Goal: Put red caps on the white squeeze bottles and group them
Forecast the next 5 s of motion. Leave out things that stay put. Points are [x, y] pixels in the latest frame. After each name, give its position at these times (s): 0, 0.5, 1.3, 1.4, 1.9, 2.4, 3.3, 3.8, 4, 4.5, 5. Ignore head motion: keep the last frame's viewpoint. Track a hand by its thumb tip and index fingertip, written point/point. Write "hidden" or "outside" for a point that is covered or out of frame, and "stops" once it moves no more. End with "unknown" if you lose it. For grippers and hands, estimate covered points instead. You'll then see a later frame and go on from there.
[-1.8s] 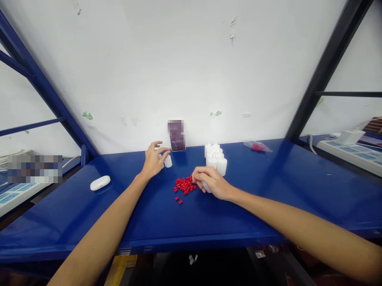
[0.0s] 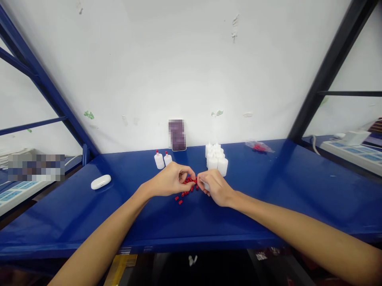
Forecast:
white squeeze bottle: [206, 187] [204, 184] hidden hidden hidden [186, 164] hidden hidden hidden hidden hidden
white squeeze bottle: [223, 167] [223, 167] [223, 167] [223, 167] [223, 167] [223, 167] [223, 167] [223, 167] [223, 167] [219, 168] [217, 186]
left hand: [192, 186]/[194, 185] [193, 183]/[194, 183] [194, 183]/[199, 183] [195, 182]/[199, 182] [200, 184]/[202, 184] [181, 159]/[180, 159] [166, 150]/[166, 145] [167, 152]/[163, 142] [159, 147]/[158, 140] [177, 161]/[180, 163] [186, 175]/[187, 177]
right hand: [201, 177]/[206, 192] [199, 171]/[200, 183] [197, 179]/[199, 182] [196, 178]/[199, 182] [199, 180]/[192, 175] [192, 176]/[191, 178] [230, 147]/[227, 143] [226, 152]/[222, 151] [225, 153]/[222, 153] [221, 155]/[219, 156] [215, 170]/[215, 171]

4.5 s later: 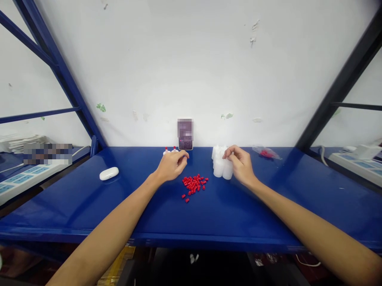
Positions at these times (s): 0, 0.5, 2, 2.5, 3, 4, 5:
white squeeze bottle: [227, 169] [225, 187] [217, 191] [217, 193] [218, 191] [220, 191] [214, 203]
small red cap: hidden hidden [202, 168] [215, 172] [214, 170] hidden hidden
left hand: [185, 159]/[188, 161] [193, 173]/[193, 176] [202, 169]/[200, 167] [215, 176]/[217, 172] [213, 174]/[211, 173] [215, 174]/[217, 173] [175, 181]/[175, 173]
right hand: [229, 157]/[228, 157] [224, 171]/[224, 172] [210, 187]/[204, 185] [208, 183]/[212, 191] [208, 181]/[211, 189] [213, 170]/[210, 187] [208, 199]/[213, 215]

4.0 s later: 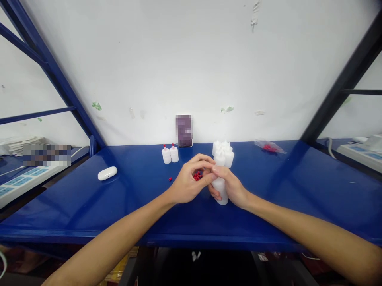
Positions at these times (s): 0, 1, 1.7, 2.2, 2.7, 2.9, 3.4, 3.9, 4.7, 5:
white squeeze bottle: [220, 190] [214, 203] [216, 198] [220, 192] [214, 193] [212, 195] [213, 196] [215, 196] [213, 193] hidden
white bottle nozzle top: hidden hidden hidden hidden [169, 153] [168, 156] hidden hidden [168, 164] [168, 164]
small red cap: hidden hidden [211, 181] [183, 157] [168, 144] [166, 148] hidden hidden [166, 158] [166, 158]
left hand: [215, 172]/[217, 171] [174, 180]/[174, 171] [211, 183]/[210, 181] [214, 183]/[214, 183] [169, 149]/[167, 148] [164, 155]/[164, 154] [176, 164]/[175, 166] [186, 173]/[187, 173] [205, 187]/[206, 184] [203, 193]/[207, 192]
right hand: [213, 168]/[210, 186] [207, 200]/[213, 216] [211, 181]/[212, 203] [209, 176]/[217, 200] [200, 180]/[205, 194] [200, 185]/[210, 200] [199, 182]/[212, 199] [205, 183]/[209, 200] [203, 179]/[211, 196] [197, 188]/[214, 198]

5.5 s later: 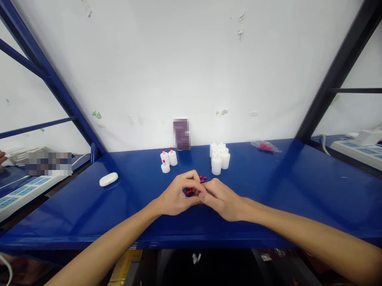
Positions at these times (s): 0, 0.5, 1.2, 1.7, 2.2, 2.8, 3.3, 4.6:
white squeeze bottle: hidden hidden [218, 186] [202, 194] [206, 202] [214, 191] [214, 190] [201, 210]
left hand: [206, 200]/[206, 199] [208, 197]/[208, 196] [165, 159]/[163, 160] [181, 187]/[174, 187] [181, 193]/[176, 195] [207, 175]/[208, 179] [208, 181]/[212, 179] [160, 157]/[160, 151]
right hand: [198, 195]/[212, 201] [197, 191]/[210, 203] [198, 194]/[213, 193] [200, 198]/[195, 200] [196, 204]/[201, 212] [209, 170]/[207, 194] [206, 175]/[206, 188] [197, 216]/[195, 226]

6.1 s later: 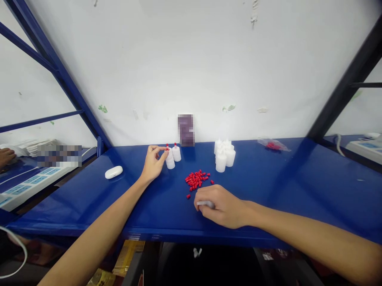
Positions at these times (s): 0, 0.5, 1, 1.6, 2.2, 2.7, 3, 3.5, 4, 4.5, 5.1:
white squeeze bottle: [206, 204] [204, 191] [212, 184] [221, 179] [221, 181] [183, 167] stops
white squeeze bottle: [220, 163] [220, 163] [220, 163] [220, 163] [220, 163] [220, 163] [220, 163] [220, 163] [220, 163] [219, 163] [217, 170]
small red cap: hidden hidden hidden [217, 167] [194, 164] [183, 163] hidden hidden hidden hidden hidden
left hand: [167, 151]/[168, 148] [184, 188]/[182, 192] [193, 176]/[194, 182] [215, 164]/[219, 170] [221, 178]/[222, 178] [182, 165]/[182, 165] [179, 164]/[180, 158] [186, 168]/[186, 169] [185, 168]/[186, 169] [181, 164]/[183, 163] [187, 172]/[197, 169]
right hand: [204, 208]/[201, 216] [205, 194]/[195, 193] [208, 186]/[207, 192] [216, 163]/[214, 182] [212, 170]/[212, 170] [204, 176]/[207, 182] [231, 155]/[229, 150] [222, 151]/[220, 143] [220, 153]/[219, 144] [219, 156]/[219, 147] [218, 161]/[214, 156]

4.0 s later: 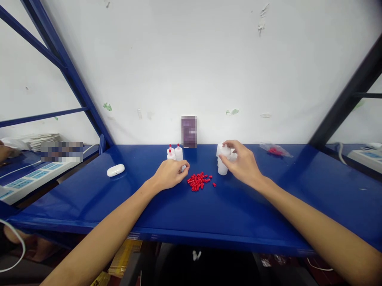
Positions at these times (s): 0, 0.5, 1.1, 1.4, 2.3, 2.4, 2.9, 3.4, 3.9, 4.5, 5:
white squeeze bottle: [222, 165] [222, 165] [221, 172] [220, 173] [224, 169] [225, 169] [221, 170] [218, 172] [220, 178] [223, 181] [220, 178]
left hand: [187, 168]/[188, 170] [183, 164]/[185, 163] [189, 173]/[199, 171] [200, 174]/[205, 172] [201, 172]/[204, 175] [200, 170]/[202, 174] [197, 163]/[200, 160] [212, 159]/[210, 158] [214, 170]/[213, 168] [222, 177]/[221, 175] [181, 151]/[180, 154]
right hand: [222, 155]/[222, 146] [221, 158]/[222, 149] [221, 163]/[217, 158] [217, 164]/[213, 162] [218, 168]/[216, 167] [219, 169]/[217, 169] [212, 166]/[210, 166] [210, 170]/[216, 178] [213, 166]/[215, 182] [211, 171]/[220, 187] [213, 166]/[220, 182]

